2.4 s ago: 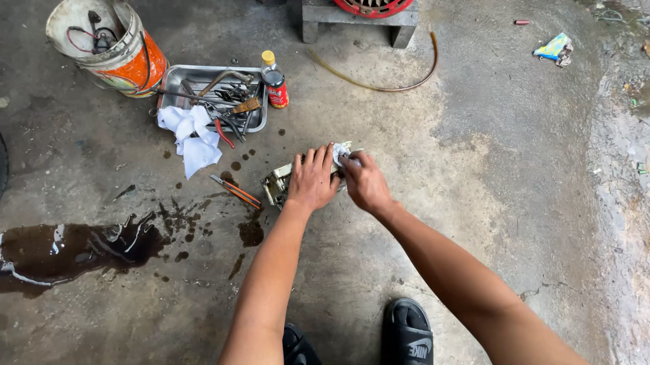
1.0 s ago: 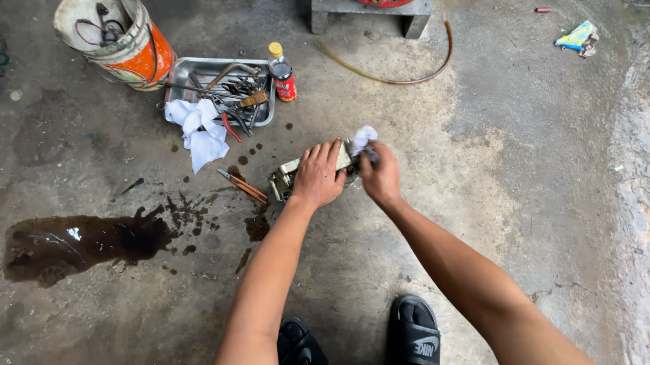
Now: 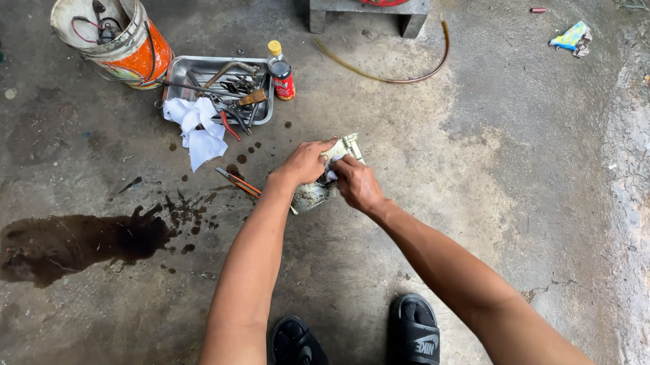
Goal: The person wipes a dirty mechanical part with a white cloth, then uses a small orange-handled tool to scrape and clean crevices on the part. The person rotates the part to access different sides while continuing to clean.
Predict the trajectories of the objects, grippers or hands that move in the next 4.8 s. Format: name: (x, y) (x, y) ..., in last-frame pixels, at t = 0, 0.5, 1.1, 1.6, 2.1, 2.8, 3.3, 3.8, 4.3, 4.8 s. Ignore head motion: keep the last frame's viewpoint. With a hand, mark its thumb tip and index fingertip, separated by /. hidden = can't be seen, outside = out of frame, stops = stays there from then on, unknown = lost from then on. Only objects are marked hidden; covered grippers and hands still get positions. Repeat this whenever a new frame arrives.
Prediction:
dirty cream metal engine cover: (323, 173) (320, 171) (326, 169) (312, 158) (310, 154) (320, 159) (321, 160) (325, 164) stops
crumpled white wiping cloth: (333, 173) (331, 174) (345, 151) (322, 136) (315, 139) (339, 148) (335, 147) (324, 127) (350, 130) (366, 136)
left hand: (324, 155)/(335, 140) (325, 156)/(338, 140) (324, 151)/(320, 132) (302, 140)/(297, 128) (299, 141)/(298, 125) (307, 140)/(308, 125) (296, 125)/(294, 119) (289, 106)/(321, 96) (346, 158)/(336, 116) (365, 167)/(364, 146)
right hand: (338, 174)/(330, 172) (336, 177)/(335, 171) (351, 145)/(353, 143) (328, 148)/(327, 135) (319, 145)/(318, 136) (345, 147)/(343, 143) (339, 143)/(340, 140) (324, 138)/(322, 129) (359, 121)/(351, 125) (378, 115)/(362, 130)

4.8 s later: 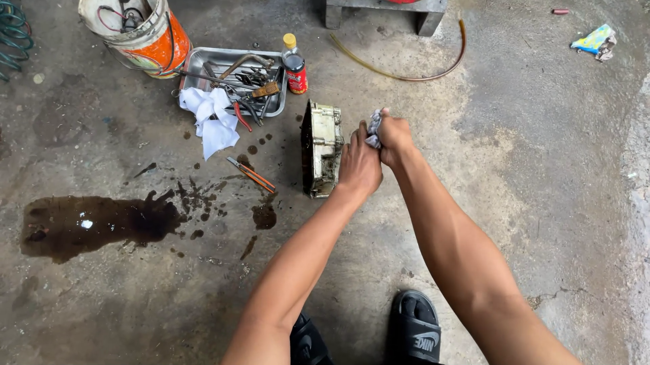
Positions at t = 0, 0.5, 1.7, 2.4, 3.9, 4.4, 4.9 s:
crumpled white wiping cloth: (375, 130) (389, 134) (294, 133) (359, 113) (320, 114) (339, 123) (314, 138)
left hand: (372, 160)/(372, 140) (377, 163)/(385, 137) (272, 110)/(298, 108) (287, 107)/(324, 107) (310, 100)/(322, 123) (303, 131)/(308, 122) (307, 143)/(309, 135)
right hand: (387, 109)/(372, 124) (401, 124)/(386, 121) (300, 147)/(295, 135) (367, 106)/(365, 105) (313, 117)/(314, 108) (346, 113)/(340, 119) (315, 146)/(317, 143)

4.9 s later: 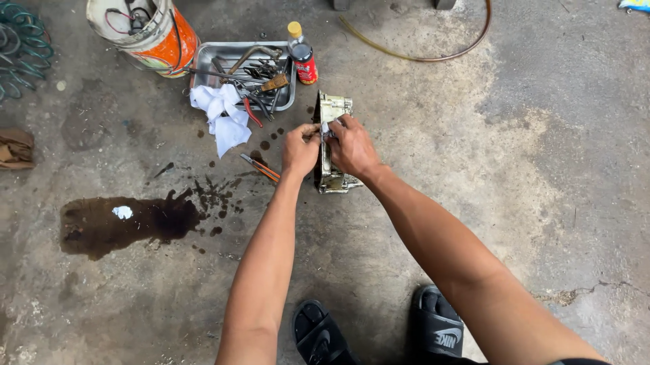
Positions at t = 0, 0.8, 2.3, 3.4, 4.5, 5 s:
dirty cream metal engine cover: (334, 143) (336, 142) (336, 142) (336, 143) (325, 138) (320, 138)
crumpled white wiping cloth: (326, 130) (334, 139) (346, 152) (356, 155) (336, 170) (367, 158)
left hand: (319, 135)/(321, 126) (322, 141)/(322, 126) (322, 135)/(321, 130) (320, 136)/(316, 130) (316, 139)/(312, 141) (316, 137)/(315, 142)
right hand: (327, 138)/(329, 134) (338, 149)/(338, 139) (343, 168)/(342, 159) (348, 156)/(347, 148) (343, 176)/(337, 172) (365, 161)/(371, 155)

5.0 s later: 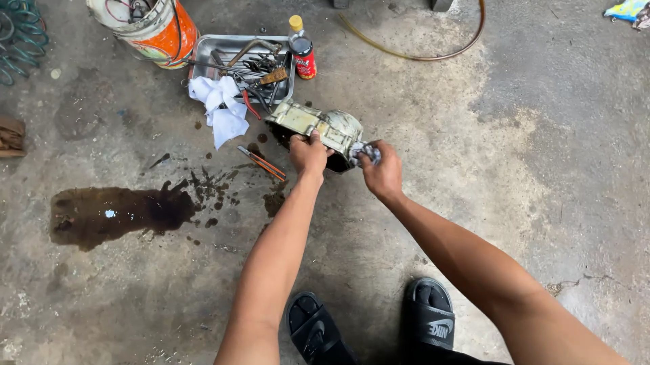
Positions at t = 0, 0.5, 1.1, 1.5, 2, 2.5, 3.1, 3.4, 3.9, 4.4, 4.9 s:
dirty cream metal engine cover: (318, 132) (314, 126) (315, 124) (314, 124) (316, 125) (311, 126) (312, 125) (311, 122) stops
crumpled white wiping cloth: (364, 153) (352, 142) (352, 133) (357, 133) (357, 146) (355, 140) (359, 147) (358, 146) (355, 135) (352, 132) (357, 136)
left hand: (314, 131)/(312, 138) (314, 122)/(312, 130) (314, 121)/(312, 129) (315, 121)/(313, 129) (315, 123)/(312, 130) (313, 121)/(310, 129) (313, 120)/(309, 127) (310, 117)/(307, 124) stops
right hand: (361, 157)/(368, 150) (352, 141)/(357, 140) (347, 135)/(348, 134) (358, 127)/(360, 125) (355, 146)/(356, 144) (354, 149)/(352, 139) (357, 152)/(359, 148) (358, 147)/(356, 138) (359, 149)/(350, 145) (342, 152)/(342, 143) (352, 155)/(346, 150)

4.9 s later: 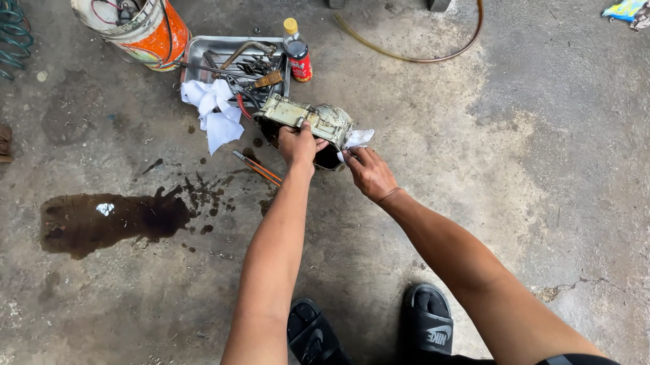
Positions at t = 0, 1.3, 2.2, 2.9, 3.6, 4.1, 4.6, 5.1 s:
dirty cream metal engine cover: (305, 125) (307, 123) (315, 128) (317, 126) stops
crumpled white wiping cloth: (355, 141) (352, 148) (337, 155) (352, 145) (333, 131) (355, 117) (334, 109) (317, 107)
left hand: (304, 120)/(302, 128) (306, 120)/(303, 125) (306, 126)/(301, 123) (305, 117)/(294, 112) (307, 117)/(300, 109) (311, 121)/(302, 111) (309, 120)/(300, 111) (308, 121)/(306, 116)
right hand: (350, 160)/(344, 155) (348, 157)/(351, 150) (334, 161)/(336, 148) (358, 155)/(355, 147) (333, 136)/(333, 128) (357, 119)/(368, 106) (337, 113)/(338, 110) (315, 112)/(312, 108)

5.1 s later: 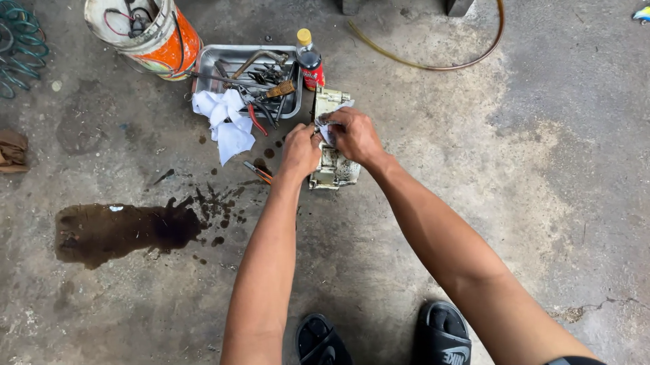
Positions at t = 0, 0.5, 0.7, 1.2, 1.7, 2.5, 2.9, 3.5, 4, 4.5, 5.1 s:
dirty cream metal engine cover: (333, 142) (330, 149) (331, 142) (333, 140) (338, 140) (327, 137) (329, 140) (343, 149) (348, 147) (347, 146) (339, 141)
crumpled white wiping cloth: (330, 124) (322, 111) (336, 106) (339, 128) (363, 135) (337, 120) (348, 118) (364, 113) (393, 122) (384, 120) (353, 158)
left hand: (320, 137)/(318, 132) (323, 139)/(321, 131) (322, 136)/(317, 128) (323, 135)/(316, 125) (332, 137)/(317, 127) (314, 129)/(301, 118) (319, 132)/(307, 119) (337, 145)/(332, 125) (337, 144)/(333, 124) (338, 144)/(332, 123) (330, 134)/(317, 121)
right hand: (329, 129)/(325, 126) (328, 107)/(324, 102) (349, 104)/(348, 99) (341, 140)/(335, 136) (351, 132)/(354, 126) (335, 120)/(333, 114) (351, 122)/(355, 113) (365, 110)/(367, 108) (395, 116)/(397, 116) (380, 118)/(380, 113) (349, 168)/(350, 160)

